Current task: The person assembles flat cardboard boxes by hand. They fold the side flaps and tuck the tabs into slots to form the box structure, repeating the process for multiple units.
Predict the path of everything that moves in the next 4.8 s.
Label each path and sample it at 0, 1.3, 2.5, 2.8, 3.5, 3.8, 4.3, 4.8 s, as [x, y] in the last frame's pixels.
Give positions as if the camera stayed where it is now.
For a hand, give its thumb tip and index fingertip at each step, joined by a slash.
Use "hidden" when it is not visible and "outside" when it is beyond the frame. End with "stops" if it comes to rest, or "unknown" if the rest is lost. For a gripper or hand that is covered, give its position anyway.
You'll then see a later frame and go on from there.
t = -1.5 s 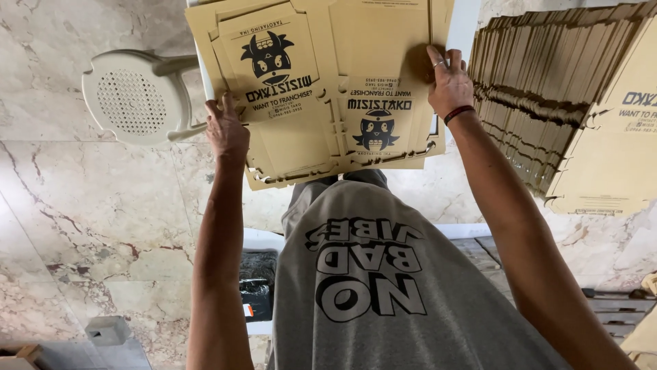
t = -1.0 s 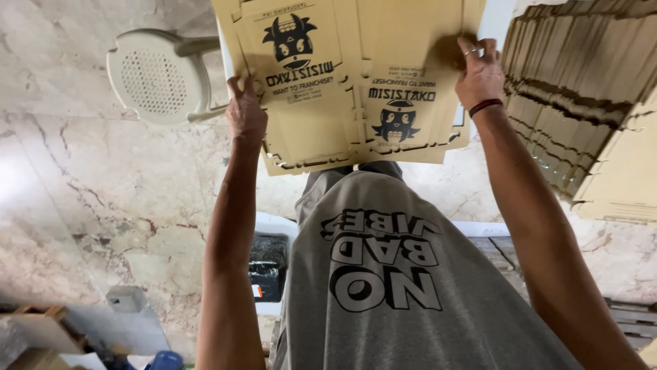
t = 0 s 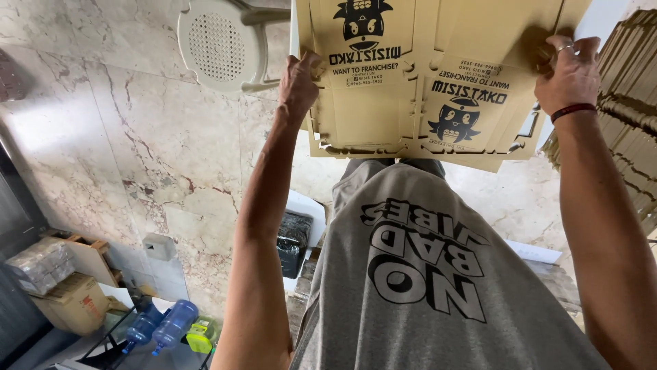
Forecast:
cardboard offcut frame: [426, 49] [443, 41] outside outside outside outside outside outside
bunch of flat printed box blanks: [363, 64] [363, 64] [363, 64] [363, 64] [363, 64] [363, 64] [363, 64] [376, 78]
left hand: [303, 84]/[322, 61] [283, 51]/[306, 28] outside outside outside outside outside [348, 119]/[322, 103]
right hand: [548, 80]/[550, 42] [631, 95]/[622, 57] outside unknown

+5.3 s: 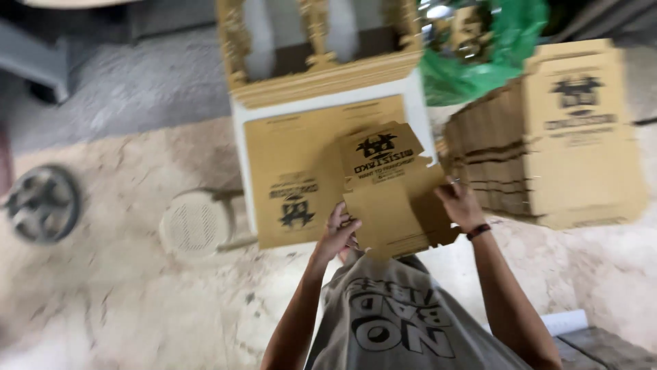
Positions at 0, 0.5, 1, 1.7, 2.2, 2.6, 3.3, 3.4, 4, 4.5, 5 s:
bunch of flat printed box blanks: [396, 191] [581, 125] [575, 133] [564, 137] stops
left hand: [362, 219]/[346, 203] [544, 172]/[519, 146] [587, 48]/[575, 26] [578, 93]/[516, 86] [564, 173]/[514, 157] [309, 214]/[283, 206] [244, 207]/[228, 192] [239, 173]/[225, 151] [243, 142]/[251, 137] [342, 193]/[349, 165] [391, 226]/[390, 178]
right hand: [434, 189]/[443, 177] [628, 153]/[651, 133] [653, 212]/[656, 205] outside [635, 142]/[640, 149] [438, 194]/[443, 186] [404, 199]/[418, 202] [398, 201]/[415, 206] [402, 211]/[408, 213] [386, 225]/[393, 230] [384, 226]/[391, 229]

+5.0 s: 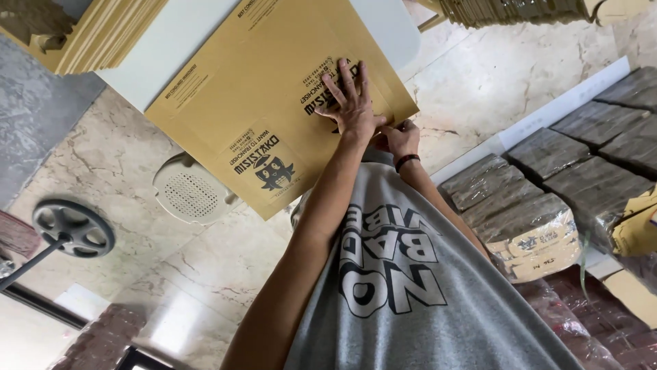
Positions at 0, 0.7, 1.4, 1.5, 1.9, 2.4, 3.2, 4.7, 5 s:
die-cut cardboard sheet with two logos: [282, 98] [282, 99] [270, 88] [269, 87] [266, 87] [275, 91] [268, 79] [259, 120] [277, 124]
left hand: [386, 122]/[358, 64] [359, 118]/[361, 67] [369, 83]/[338, 35] [371, 76]/[331, 16] [338, 74]/[336, 12] [360, 39]/outside [333, 60]/[304, 4] [293, 166]/[268, 129] [306, 175]/[279, 134]
right hand: [378, 129]/[387, 126] [383, 122]/[384, 124] [384, 74]/[395, 89] [374, 75]/[382, 97] [362, 67]/[374, 82] [365, 56]/[364, 68] [364, 37]/[365, 57] [377, 156]/[383, 157] [311, 180]/[321, 179]

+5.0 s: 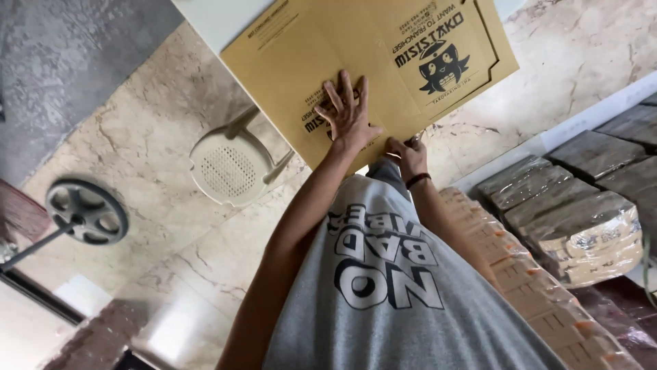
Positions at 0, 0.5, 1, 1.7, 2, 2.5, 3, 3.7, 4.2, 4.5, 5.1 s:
die-cut cardboard sheet with two logos: [370, 62] [377, 58] [377, 51] [379, 63] [373, 80] [370, 54] [369, 30] [354, 31] [348, 34] [353, 38] [357, 40]
left hand: [382, 131]/[361, 81] [384, 130]/[361, 73] [371, 107]/[363, 70] [362, 146]/[338, 86] [346, 141]/[345, 98] [311, 146]/[316, 154] [339, 133]/[333, 136] [294, 124]/[309, 132] [292, 113]/[308, 120] [276, 127]/[287, 138] [274, 113]/[294, 118]
right hand: [386, 138]/[395, 139] [384, 138]/[392, 136] [387, 148]/[389, 145] [348, 162]/[349, 164] [348, 178]/[347, 182] [340, 183]/[345, 192] [335, 133]/[346, 133] [288, 116]/[317, 116] [293, 121]/[316, 127] [292, 116]/[317, 124] [297, 110]/[311, 109]

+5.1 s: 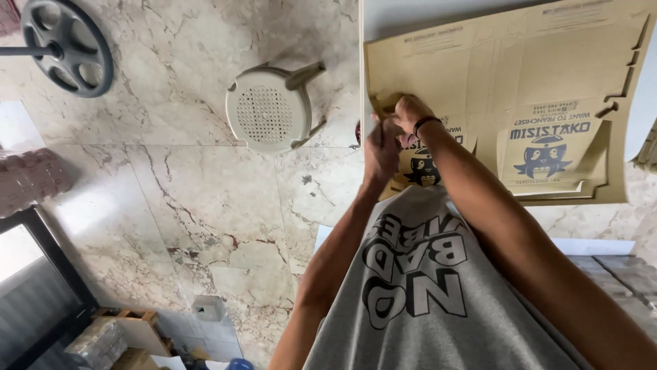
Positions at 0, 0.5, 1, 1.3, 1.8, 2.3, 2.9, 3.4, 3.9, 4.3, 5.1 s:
die-cut cardboard sheet with two logos: [498, 108] [492, 114] [480, 111] [482, 108] [498, 99] [508, 92] [501, 92] [501, 92] [506, 98] [497, 91] [496, 96]
left hand: [390, 121]/[400, 136] [377, 127]/[385, 131] [391, 168]/[404, 166] [369, 169]/[348, 152] [478, 93]/[459, 39] [475, 95]/[463, 37] [472, 111]/[455, 59] [474, 109]/[458, 57] [457, 111]/[460, 57] [457, 109]/[457, 60] [533, 104]/[515, 126]
right hand: [389, 118]/[401, 125] [422, 112]/[438, 127] [463, 169]/[495, 168] [466, 166]/[487, 170] [493, 140]/[475, 150] [489, 123]/[482, 144] [488, 119]/[474, 138] [489, 117]/[478, 137] [514, 125]/[505, 141] [499, 117]/[487, 136] [499, 108]/[526, 131]

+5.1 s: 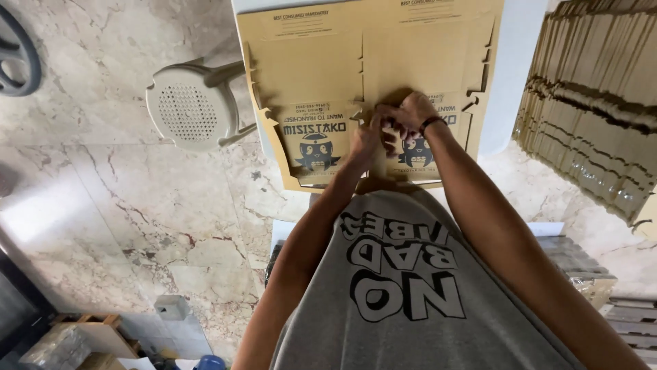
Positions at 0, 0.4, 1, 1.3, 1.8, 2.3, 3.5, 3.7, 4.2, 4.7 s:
die-cut cardboard sheet with two logos: [368, 98] [371, 96] [371, 91] [369, 91] [371, 93] [373, 94] [364, 115] [364, 134] [407, 160] [336, 145]
left hand: [389, 106]/[388, 126] [378, 116]/[387, 128] [369, 112]/[379, 123] [371, 99]/[380, 111] [373, 99]/[379, 113] [369, 89]/[381, 106] [365, 41]/[353, 9] [356, 82]/[360, 46] [293, 160]/[295, 135] [330, 193]/[332, 189]
right hand: [373, 109]/[402, 131] [378, 105]/[398, 128] [376, 101]/[399, 125] [381, 100]/[396, 124] [370, 90]/[395, 108] [383, 98]/[391, 115] [380, 181]/[367, 168] [384, 192]/[378, 186] [466, 208]/[475, 201] [343, 93]/[349, 62]

